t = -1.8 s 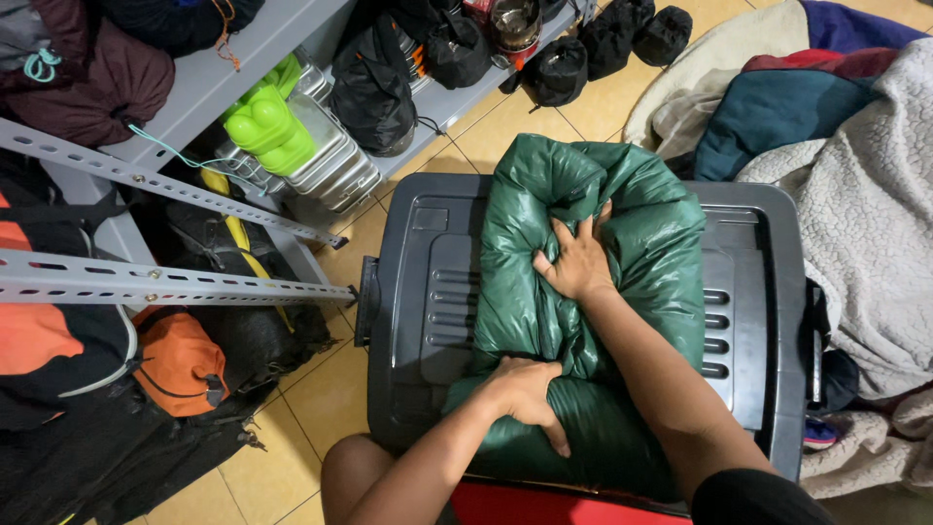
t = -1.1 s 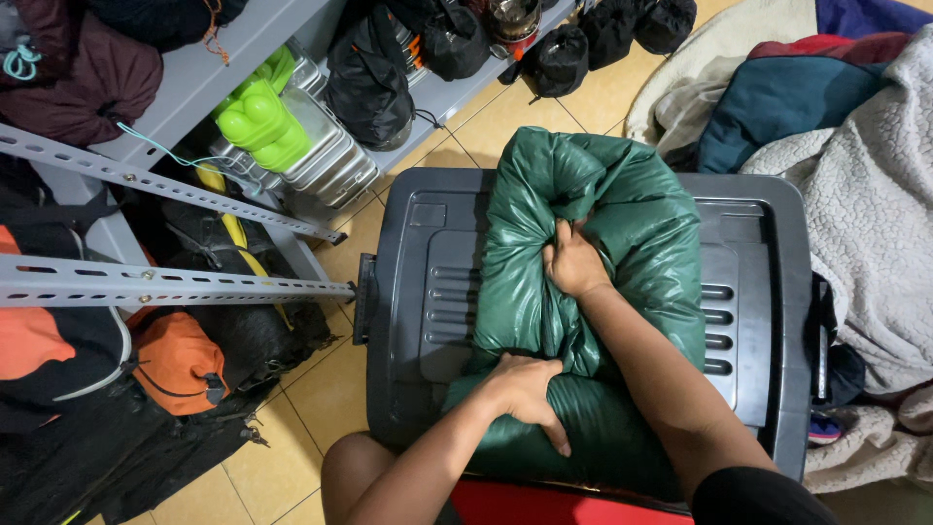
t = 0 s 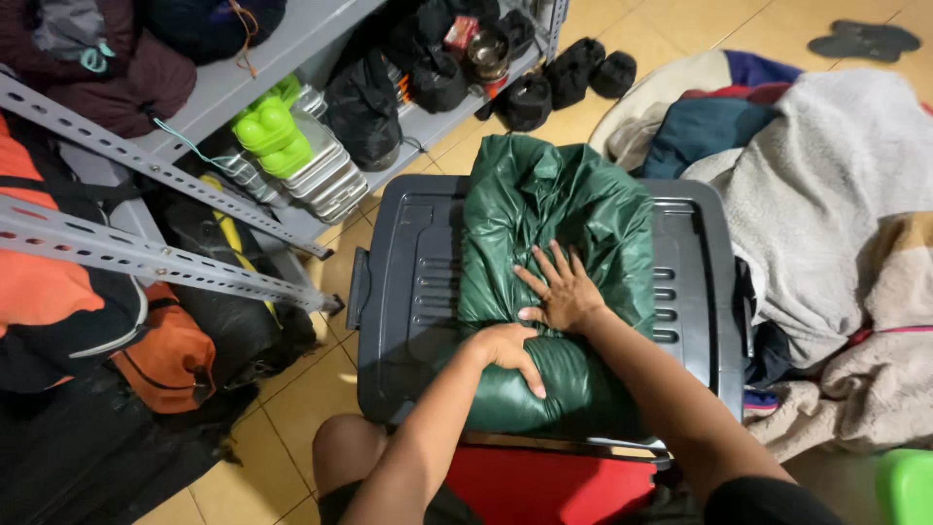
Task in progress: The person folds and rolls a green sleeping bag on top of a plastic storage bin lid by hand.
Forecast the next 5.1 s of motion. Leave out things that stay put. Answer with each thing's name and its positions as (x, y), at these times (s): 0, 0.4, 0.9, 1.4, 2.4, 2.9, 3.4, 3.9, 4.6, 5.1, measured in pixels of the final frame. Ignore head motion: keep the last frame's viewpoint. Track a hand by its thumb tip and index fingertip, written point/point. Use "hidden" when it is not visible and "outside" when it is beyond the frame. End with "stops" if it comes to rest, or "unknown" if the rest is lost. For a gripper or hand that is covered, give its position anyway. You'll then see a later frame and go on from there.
green sleeping bag: (554, 284) (557, 294) (551, 296) (556, 336) (563, 332) (557, 330) (555, 323) stops
left hand: (541, 395)/(540, 347) (543, 402)/(542, 346) (510, 450)/(522, 361) (512, 438)/(525, 376) (569, 442)/(546, 355) (566, 444)/(539, 370) (566, 426)/(542, 355) (562, 423)/(541, 356) (564, 407)/(539, 351) (562, 407)/(541, 349)
right hand: (525, 322)/(522, 275) (601, 466)/(571, 374) (602, 436)/(569, 358) (614, 450)/(579, 387) (615, 453)/(587, 384) (528, 326)/(532, 294) (548, 339)/(543, 315) (512, 314)/(527, 255) stops

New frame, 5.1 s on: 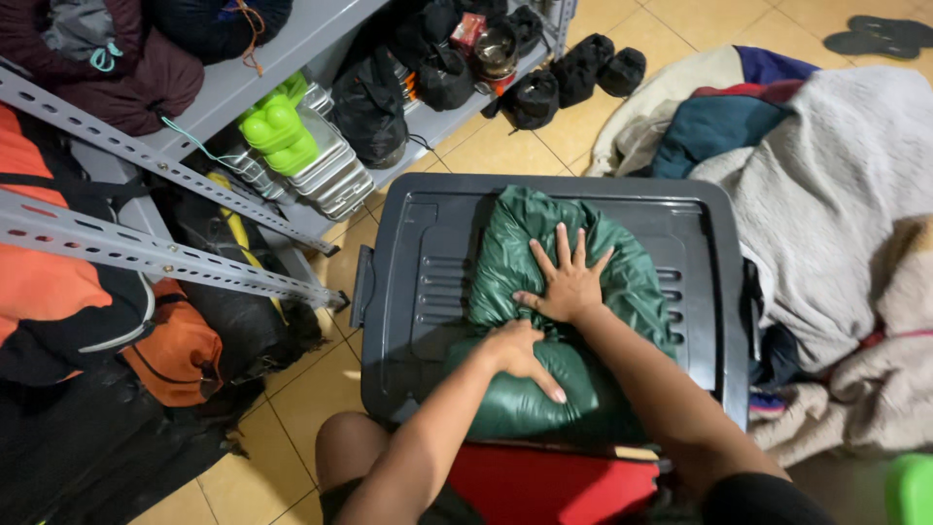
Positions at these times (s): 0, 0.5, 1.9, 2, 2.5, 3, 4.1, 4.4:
green sleeping bag: (561, 318) (567, 325) (556, 342) (557, 357) (564, 368) (560, 362) (546, 328) (543, 321)
left hand: (564, 405)/(544, 347) (563, 413)/(546, 350) (513, 408)/(522, 357) (514, 428)/(528, 361) (574, 469)/(552, 366) (580, 463)/(557, 362) (503, 411)/(513, 310) (507, 385)/(518, 301)
right hand: (521, 309)/(534, 253) (612, 461)/(575, 365) (640, 432)/(609, 357) (639, 451)/(608, 373) (640, 470)/(674, 392) (630, 400)/(657, 361) (583, 406)/(560, 306) (584, 378)/(560, 297)

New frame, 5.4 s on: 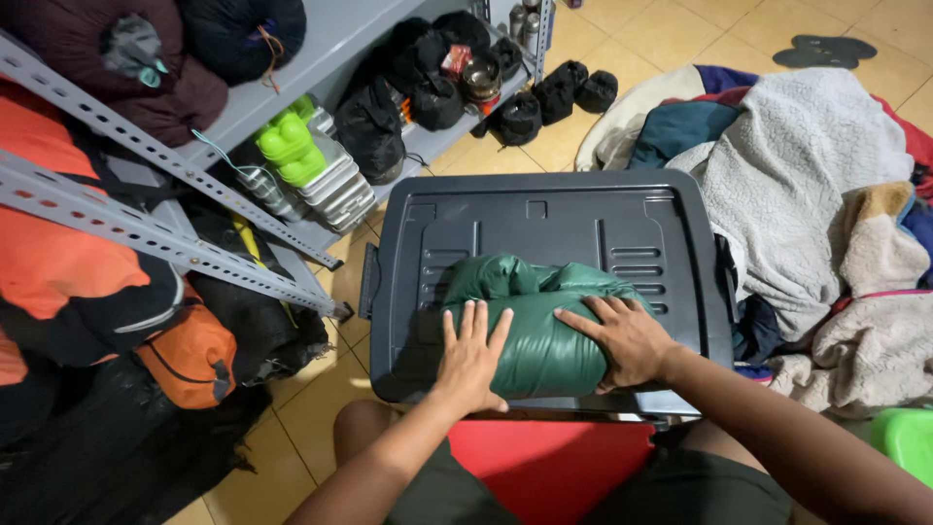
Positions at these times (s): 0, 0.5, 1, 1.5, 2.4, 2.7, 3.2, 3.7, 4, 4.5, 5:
green sleeping bag: (545, 330) (538, 305) (544, 293) (590, 315) (547, 301) (554, 294) (557, 296) (588, 294) (598, 294) (605, 291) (585, 298)
left hand: (507, 409)/(509, 317) (498, 358)/(507, 279) (498, 320)/(507, 266) (555, 366)/(532, 320) (568, 365)/(526, 342) (561, 363)/(535, 342) (583, 298)/(564, 261) (616, 328)/(586, 261) (621, 319)/(581, 256) stops
right hand: (604, 402)/(560, 316) (592, 348)/(555, 268) (588, 309)/(551, 256) (616, 304)/(680, 287) (549, 292)/(586, 264) (539, 338)/(579, 283) (538, 353)/(575, 292) (586, 428)/(616, 348) (730, 416)/(730, 393) outside outside

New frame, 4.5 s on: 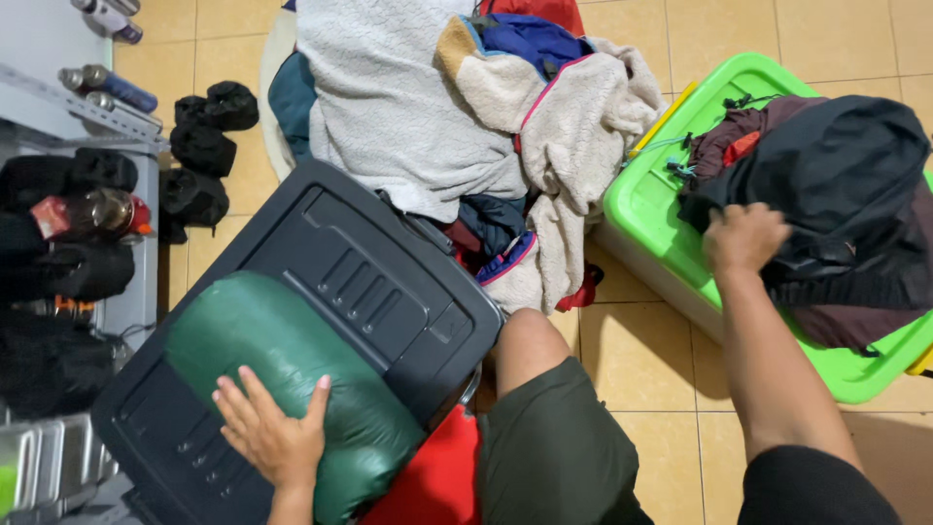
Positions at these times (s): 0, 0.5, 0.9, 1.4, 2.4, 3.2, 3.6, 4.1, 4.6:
green sleeping bag: (292, 386) (281, 412) (267, 429) (266, 430) outside (504, 487) (481, 501) outside outside
black stuff sack with orange drawstring: (831, 175) (481, 219) (335, 309) (297, 325) (297, 325) (315, 331) (325, 312) (295, 446) outside
left hand: (326, 392)/(242, 380) (329, 395)/(241, 389) (316, 418)/(232, 399) (255, 443)/(201, 459) outside (371, 361)/(330, 350) (342, 316)/(339, 311) (270, 439)/(229, 410) outside
right hand: (716, 218)/(739, 223) (529, 196)/(529, 175) (410, 325)/(411, 310) (264, 404)/(294, 352) outside/(326, 477) (474, 492)/(455, 420) (460, 519)/(436, 449) outside/(416, 520) outside

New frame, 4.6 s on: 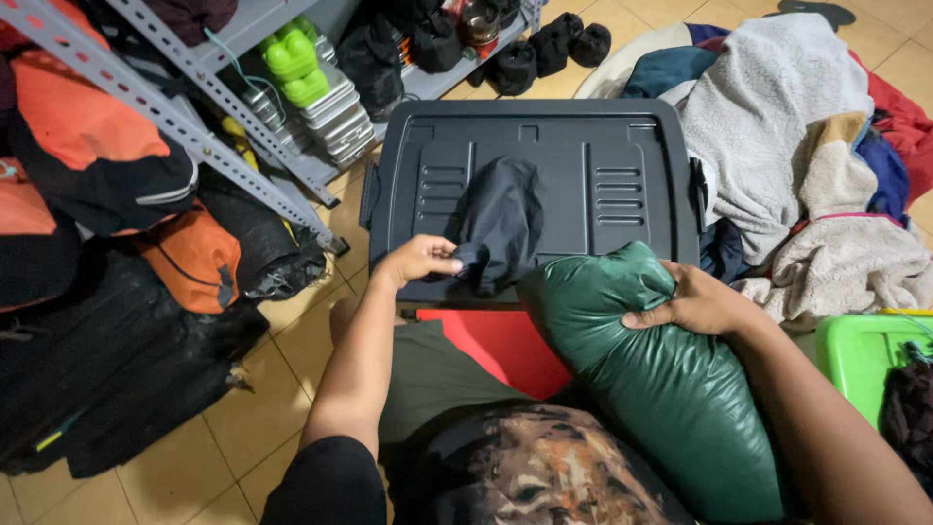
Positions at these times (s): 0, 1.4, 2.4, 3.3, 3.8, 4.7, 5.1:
green sleeping bag: (649, 372) (655, 387) (647, 389) (648, 377) (546, 275) (546, 304) (546, 322)
black stuff sack with orange drawstring: (499, 223) (572, 247) (583, 260) (587, 246) (546, 162) (503, 192) (511, 187)
left hand: (462, 279)/(464, 262) (523, 281)/(528, 271) (501, 303)/(502, 293) (529, 290)/(528, 284) (470, 194)/(471, 175) (518, 252)/(517, 245) (532, 303)/(527, 300)
right hand: (624, 341)/(627, 299) (631, 381)/(630, 308) (660, 358)/(665, 288) (639, 338)/(657, 275) (587, 247)/(601, 211) (564, 244)/(586, 217) (566, 241)/(590, 213)

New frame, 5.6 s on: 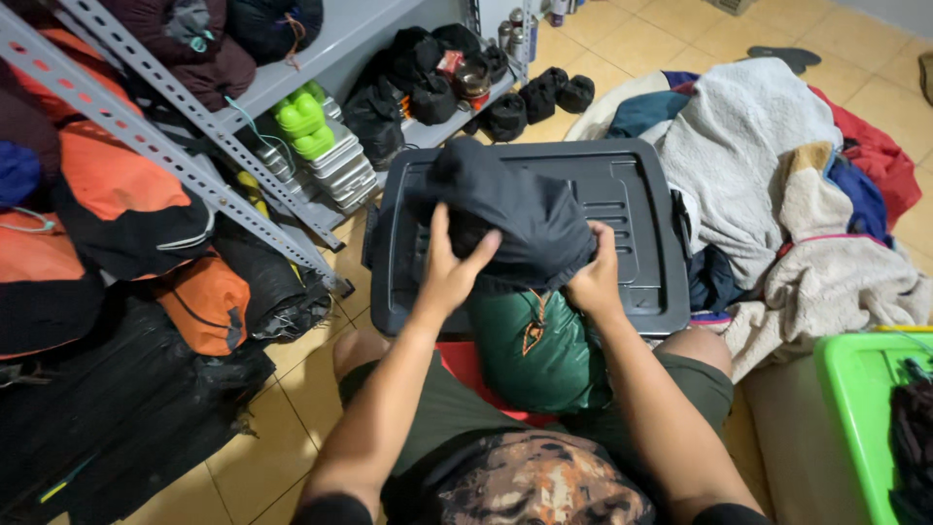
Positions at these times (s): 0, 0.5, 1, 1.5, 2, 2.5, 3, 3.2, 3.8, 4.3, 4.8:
green sleeping bag: (536, 335) (556, 277) (572, 274) (573, 250) (610, 236) (611, 249) (615, 250) stops
black stuff sack with orange drawstring: (510, 216) (465, 152) (618, 118) (676, 179) (723, 235) outside outside outside outside outside (931, 324)
crumpled black stuff sack: outside outside outside outside outside outside outside outside outside outside (921, 449)
left hand: (496, 244)/(452, 213) (414, 133)/(402, 134) (636, 203)/(638, 186) (610, 238)/(619, 231) (655, 260)/(629, 194) (642, 251)/(637, 214) (653, 258)/(640, 212) stops
right hand: (553, 267)/(589, 230) (573, 264)/(629, 220) (628, 232)/(641, 234) (622, 251)/(636, 242) (728, 256)/(761, 247) (908, 352)/outside outside outside (873, 472)/outside (864, 354)/(883, 342) (840, 407)/(828, 416)

